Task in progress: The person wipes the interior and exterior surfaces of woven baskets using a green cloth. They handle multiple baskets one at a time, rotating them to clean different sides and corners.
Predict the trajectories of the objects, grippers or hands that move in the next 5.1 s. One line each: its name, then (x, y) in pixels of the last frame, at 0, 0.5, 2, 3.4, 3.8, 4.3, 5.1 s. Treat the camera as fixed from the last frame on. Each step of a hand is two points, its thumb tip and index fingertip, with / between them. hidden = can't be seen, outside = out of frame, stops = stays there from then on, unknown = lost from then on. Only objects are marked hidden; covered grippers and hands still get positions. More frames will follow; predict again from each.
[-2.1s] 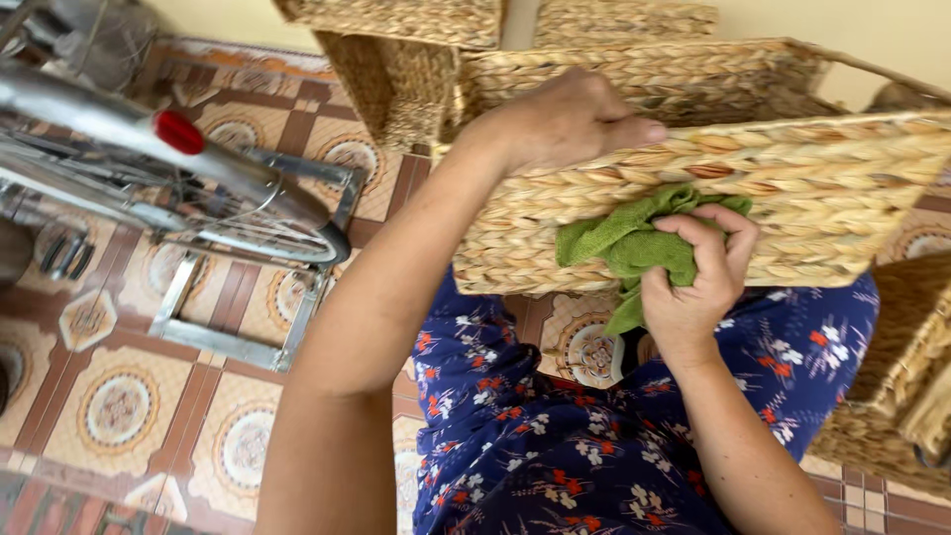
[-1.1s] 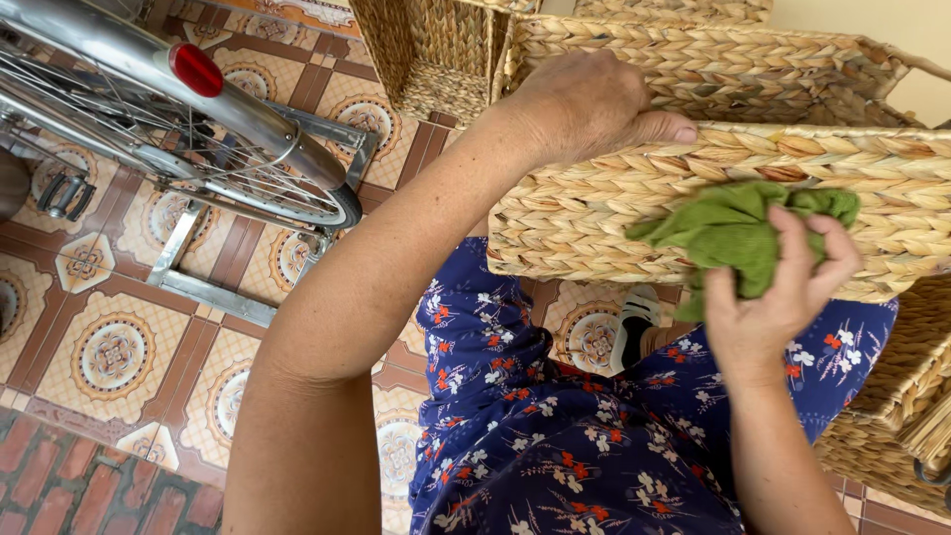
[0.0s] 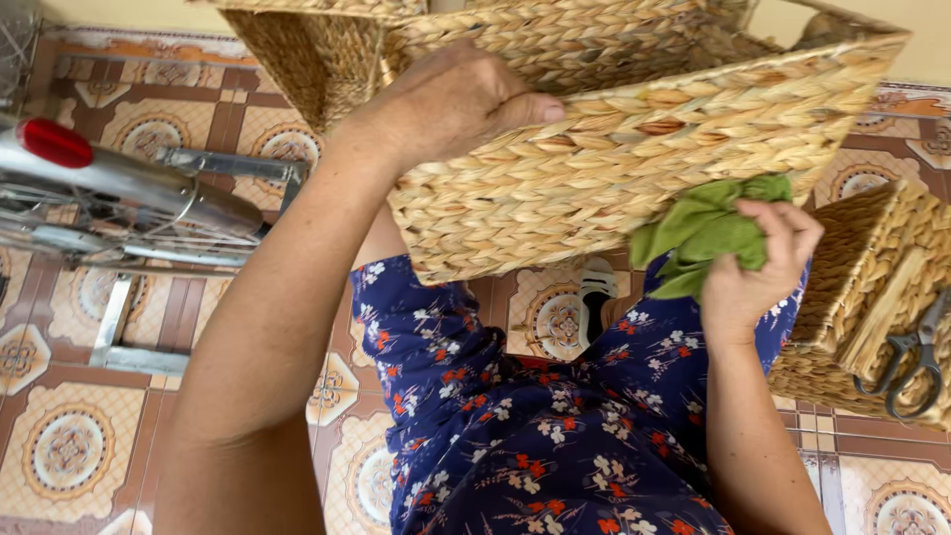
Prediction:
woven rectangular basket: (624, 137) (623, 140) (643, 80) (569, 154) (564, 155) (567, 159) (584, 124)
green cloth: (710, 233) (719, 212) (858, 180) (719, 197) (676, 149) (541, 238) (796, 194)
left hand: (557, 116)/(495, 134) (546, 123)/(513, 129) unknown
right hand: (729, 246)/(726, 207) (738, 214)/(757, 189) (899, 153)/(881, 87) (732, 207)/(724, 188) (666, 187)/(671, 141) (534, 295)/(513, 280) (773, 203)/(807, 167)

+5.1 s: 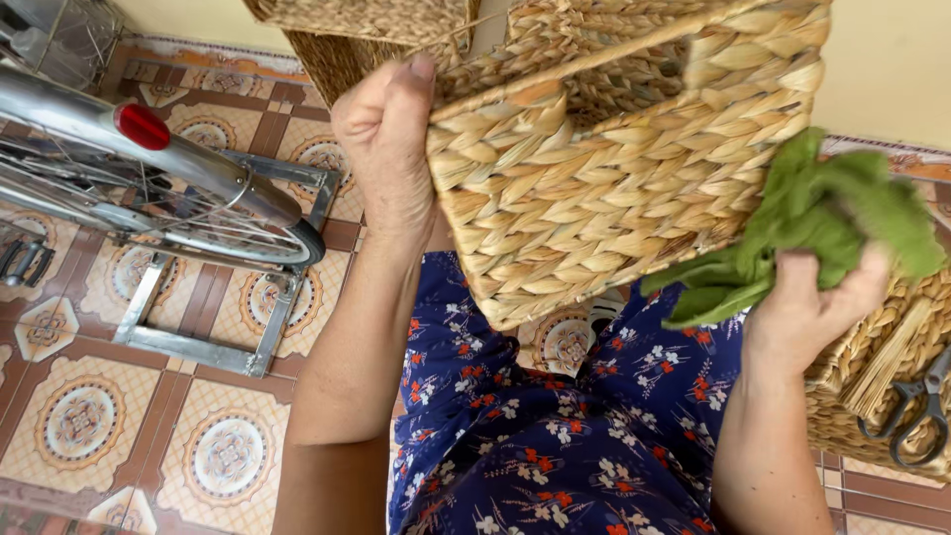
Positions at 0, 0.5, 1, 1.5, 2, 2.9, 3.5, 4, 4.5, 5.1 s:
woven rectangular basket: (617, 149) (617, 162) (617, 179) (627, 152) (676, 92) (633, 239) (594, 231) (596, 222) (592, 214) (592, 211)
green cloth: (802, 230) (773, 251) (776, 269) (775, 249) (792, 311) (780, 460) (799, 293) (486, 190) (738, 232) (481, 203)
left hand: (420, 70)/(408, 137) (509, 151)/(499, 178) (413, 97)/(418, 104) (418, 77)/(417, 103) (371, 40)/outside (420, 124)/(409, 83) (455, 133)/(465, 136) (450, 127)/(467, 134) (457, 120)/(475, 129) (432, 114)/(471, 124)
right hand: (781, 236)/(813, 208) (765, 217)/(827, 187) (781, 232)/(825, 216) (790, 205)/(832, 187) (854, 203)/(883, 182) (802, 389)/(792, 384) (809, 277)/(831, 264) (504, 222)/(470, 195) (751, 264)/(740, 241) (472, 240)/(462, 210)

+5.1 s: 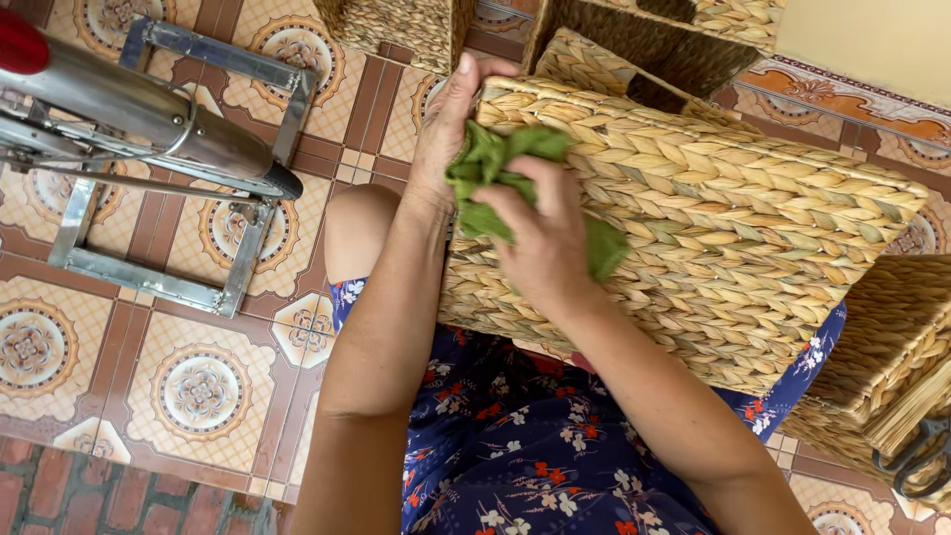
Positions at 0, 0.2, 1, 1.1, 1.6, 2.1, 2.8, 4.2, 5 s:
green cloth: (513, 186) (512, 181) (495, 174) (500, 175) (779, 287) (803, 278) (798, 322) (705, 339) (690, 347)
left hand: (459, 62)/(510, 74) (430, 57)/(497, 70) (426, 55)/(508, 69) (429, 56)/(502, 71) (503, 85)/(513, 75) (509, 85)/(513, 72) (522, 79)/(527, 68) (508, 77)/(515, 78) (526, 72)/(525, 60)
right hand: (496, 230)/(489, 200) (509, 235)/(491, 190) (478, 225)/(472, 175) (476, 231)/(466, 179) (774, 309)/(793, 291) (766, 302)/(800, 280) (774, 343)/(798, 323) (678, 357)/(686, 341) (683, 375)/(697, 355)

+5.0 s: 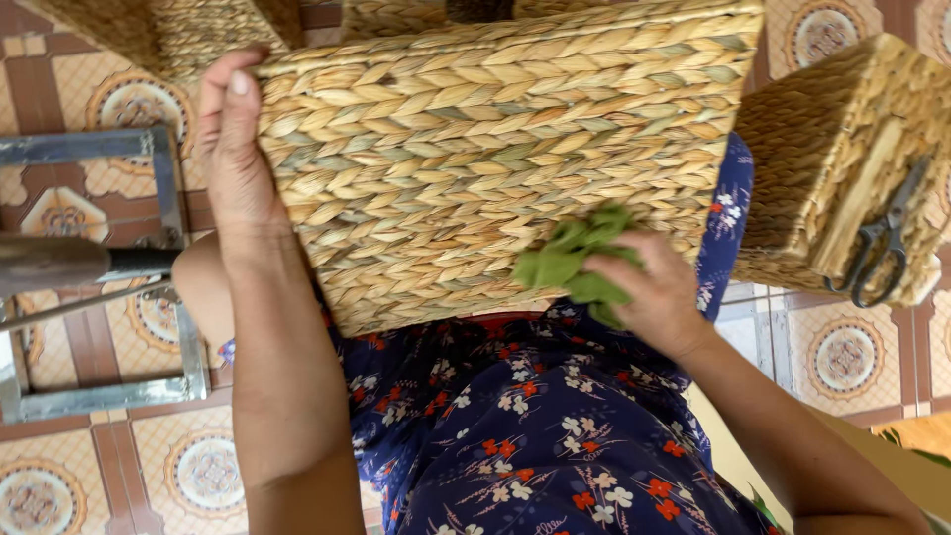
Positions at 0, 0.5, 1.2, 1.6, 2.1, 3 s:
green cloth: (580, 260) (595, 229) (673, 170) (550, 167) (646, 124) (466, 246)
left hand: (248, 78)/(253, 64) (244, 85)/(251, 70) (253, 83)/(259, 69) (253, 86)/(263, 73) (241, 86)/(263, 74) (213, 88)/(253, 76)
right hand: (588, 288)/(585, 266) (615, 235)/(619, 162) (680, 164)/(671, 141) (506, 165)/(495, 137) (657, 113)/(645, 67) (442, 285)/(408, 269)

